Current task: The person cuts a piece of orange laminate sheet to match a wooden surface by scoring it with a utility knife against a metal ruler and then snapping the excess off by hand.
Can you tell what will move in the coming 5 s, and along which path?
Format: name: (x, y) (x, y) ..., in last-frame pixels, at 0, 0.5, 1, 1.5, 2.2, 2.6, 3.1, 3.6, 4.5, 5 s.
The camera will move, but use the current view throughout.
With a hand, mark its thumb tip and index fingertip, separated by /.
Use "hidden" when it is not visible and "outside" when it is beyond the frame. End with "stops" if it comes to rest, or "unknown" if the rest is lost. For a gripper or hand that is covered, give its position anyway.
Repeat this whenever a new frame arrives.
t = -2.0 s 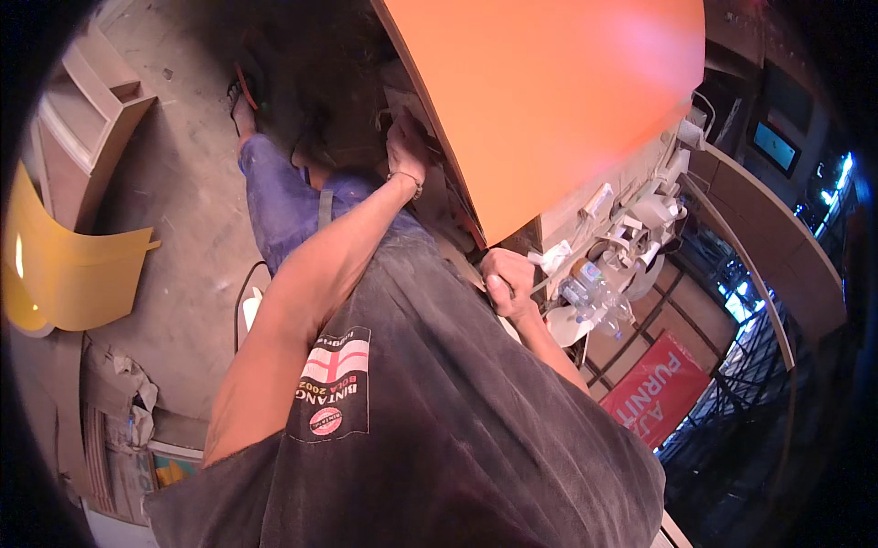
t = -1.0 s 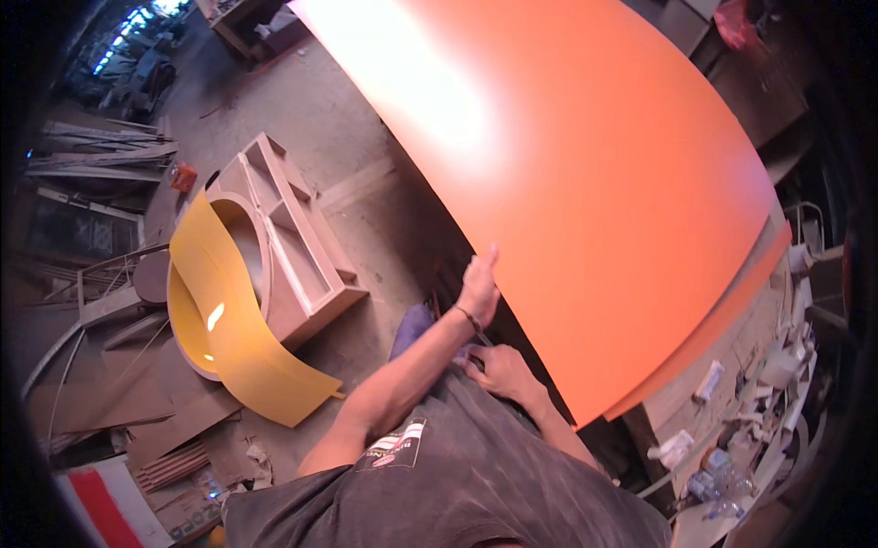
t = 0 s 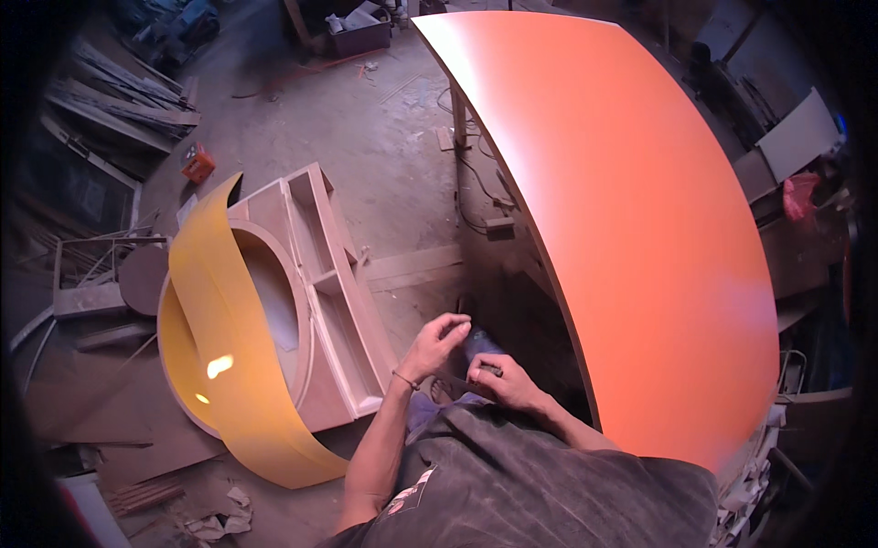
metal try square with red handle: (464, 382) (432, 190) (394, 87) (375, 27) outside outside outside outside (627, 14) (669, 45)
left hand: (467, 326)/(470, 319) (440, 204)/(427, 202) (409, 103)/(394, 101) (356, 36)/(352, 35) (340, 59)/(337, 61) (389, 21)/(388, 24) outside outside (635, 24)/(633, 25) (675, 58)/(672, 58)
right hand: (473, 375)/(472, 383) (463, 147)/(458, 154) (422, 59)/(412, 68) (413, 3)/(404, 4) outside outside outside outside (641, 13)/(633, 8) (677, 38)/(671, 36)

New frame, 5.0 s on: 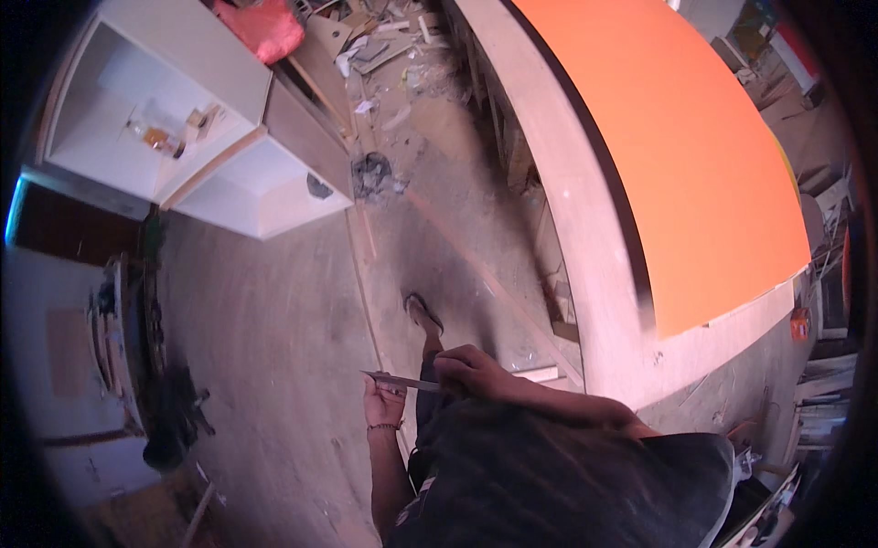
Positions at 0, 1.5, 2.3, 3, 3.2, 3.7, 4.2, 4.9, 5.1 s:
metal try square with red handle: (416, 384) (395, 3) outside outside outside outside outside outside outside
left hand: (365, 375)/(378, 374) (395, 11)/(402, 16) outside outside outside outside outside stops
right hand: (437, 364)/(449, 382) outside outside outside outside outside outside outside outside

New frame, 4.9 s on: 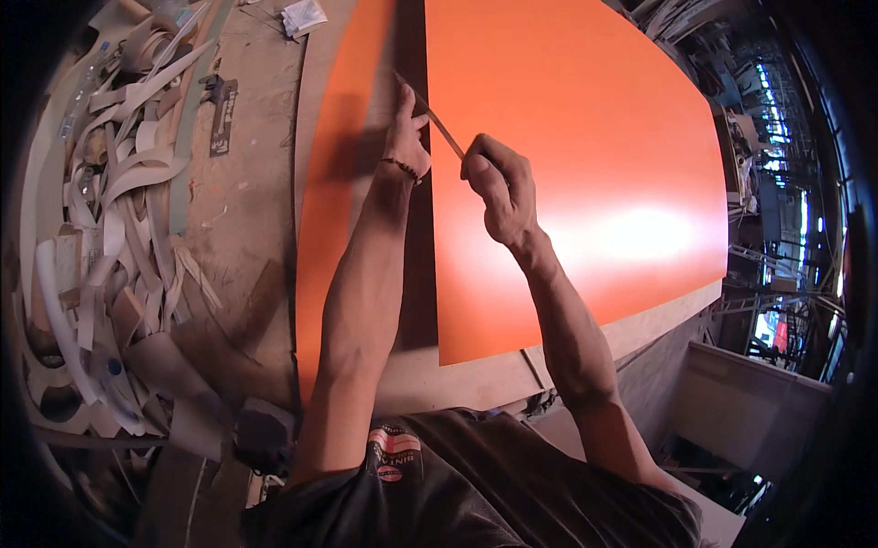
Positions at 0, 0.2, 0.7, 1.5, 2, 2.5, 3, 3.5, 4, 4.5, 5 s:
metal try square with red handle: (442, 129) (439, 126) (445, 133) (471, 148) (468, 141) (458, 133) (409, 212) (497, 248) (491, 228) (485, 231) (483, 228)
left hand: (409, 88)/(413, 112) (422, 92)/(435, 101) (433, 100)/(427, 115) (442, 111)/(449, 118) (431, 103)/(425, 122) (426, 96)/(430, 116) (365, 127)/(385, 143) (483, 159)/(491, 167) (438, 124)/(433, 133) (456, 114)/(453, 124) (460, 119)/(447, 133)
right hand: (474, 155)/(473, 176) (466, 147)/(472, 168) (472, 144)/(471, 166) (496, 188)/(504, 208) (495, 153)/(494, 178) (463, 161)/(466, 178) (449, 283)/(443, 262) (482, 184)/(485, 165) (477, 170)/(478, 164) (465, 167)/(469, 166) (459, 169)/(467, 169)

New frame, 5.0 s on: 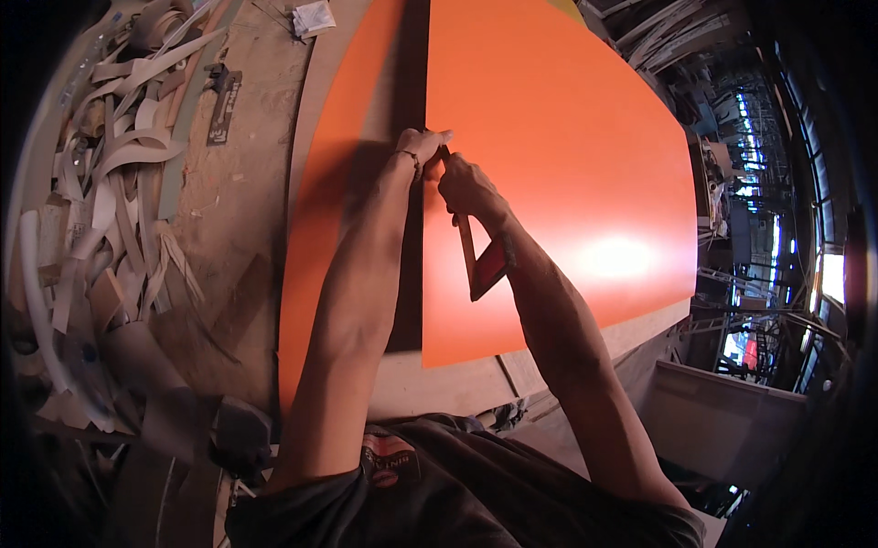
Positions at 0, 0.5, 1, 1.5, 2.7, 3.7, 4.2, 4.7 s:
metal try square with red handle: (465, 237) (466, 243) (473, 243) (459, 265) (458, 341) (453, 373) (452, 387) (448, 374)
short orange laminate offcut strip: hidden (429, 208) (424, 225) (423, 235) (424, 254) (422, 265) stops
left hand: (448, 132)/(433, 145) (450, 142)/(419, 150) (463, 156)/(449, 173) (452, 172)/(438, 184) (453, 242)/(438, 259) (452, 286)/(443, 288) (448, 295)/(442, 306) (427, 295)/(425, 309)
right hand: (445, 179)/(452, 179) (438, 190)/(444, 197) (449, 191)/(454, 192) (442, 212)/(452, 209) (439, 285)/(452, 276) (439, 319)/(451, 315) (432, 334)/(448, 328) (446, 341)/(457, 338)

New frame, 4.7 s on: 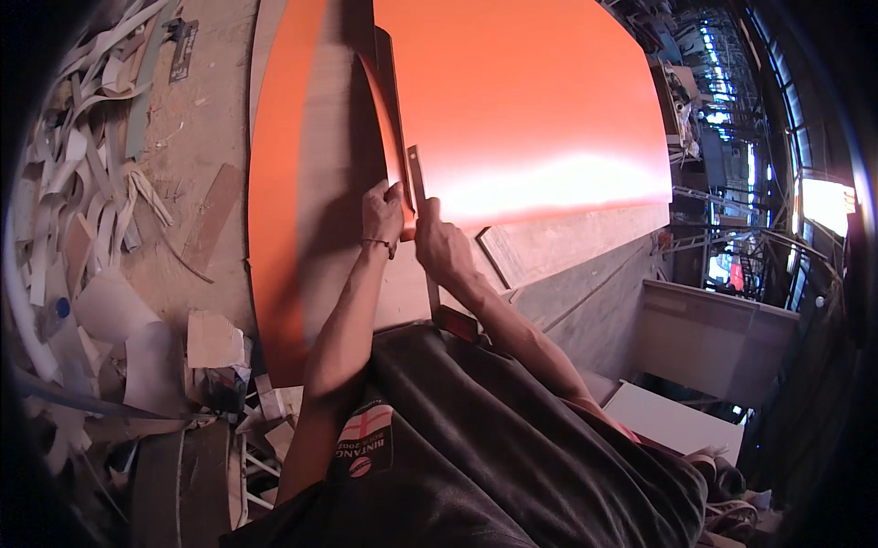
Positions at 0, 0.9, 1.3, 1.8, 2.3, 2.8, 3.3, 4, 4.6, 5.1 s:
metal try square with red handle: (429, 258) (533, 238) (492, 207) (479, 201) (471, 202) (464, 205) (461, 204) (469, 193) (483, 230) (462, 215)
short orange laminate offcut strip: (391, 137) (268, 144) (258, 199) (258, 199) (258, 199) (258, 199) (258, 199) (258, 199) (258, 199) hidden
left hand: (395, 181)/(396, 197) (289, 221)/(257, 205) (379, 224)/(373, 226) (414, 205)/(407, 203) (413, 209)/(411, 208) (414, 211)/(411, 212) (406, 208)/(402, 211) (379, 199)/(370, 203) (370, 198)/(359, 201) (364, 196)/(359, 198)
right hand: (422, 223)/(433, 217) (527, 217)/(525, 209) (488, 207)/(485, 197) (450, 194)/(426, 184) (453, 197)/(445, 193) (455, 200)/(445, 198) (438, 205)/(421, 196) (448, 201)/(420, 192) (527, 223)/(515, 228) (497, 206)/(509, 213)

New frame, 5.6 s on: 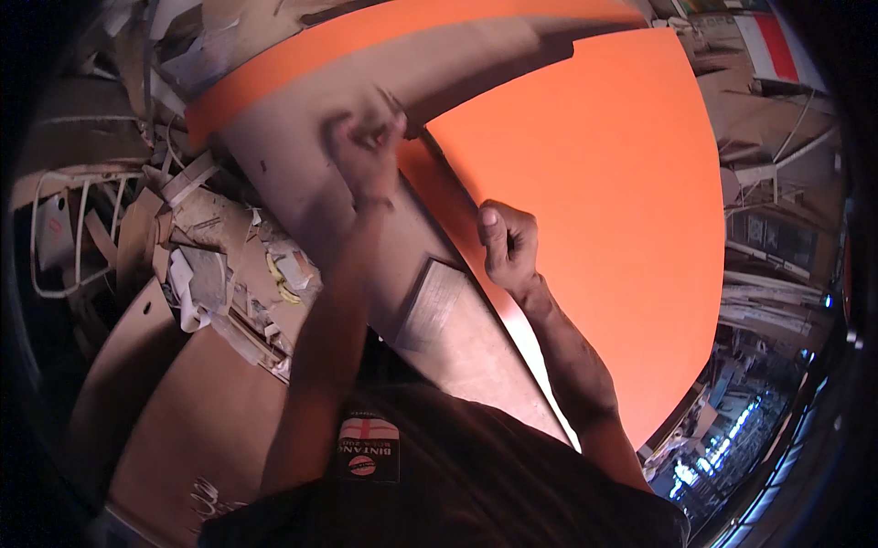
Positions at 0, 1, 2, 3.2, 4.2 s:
metal try square with red handle: (453, 173) (443, 167) (440, 170) (478, 215) (507, 265)
long notched orange laminate edge strip: (483, 267) (496, 310) (490, 286) (506, 315) (525, 338)
left hand: (407, 124)/(381, 126) (465, 201)/(474, 224) (447, 127)/(438, 120) (501, 213)/(484, 200) (518, 264)/(507, 245)
right hand: (491, 205)/(493, 238) (483, 146)/(493, 187) (477, 155)/(495, 196) (525, 263)/(529, 289) (546, 318)/(548, 338)

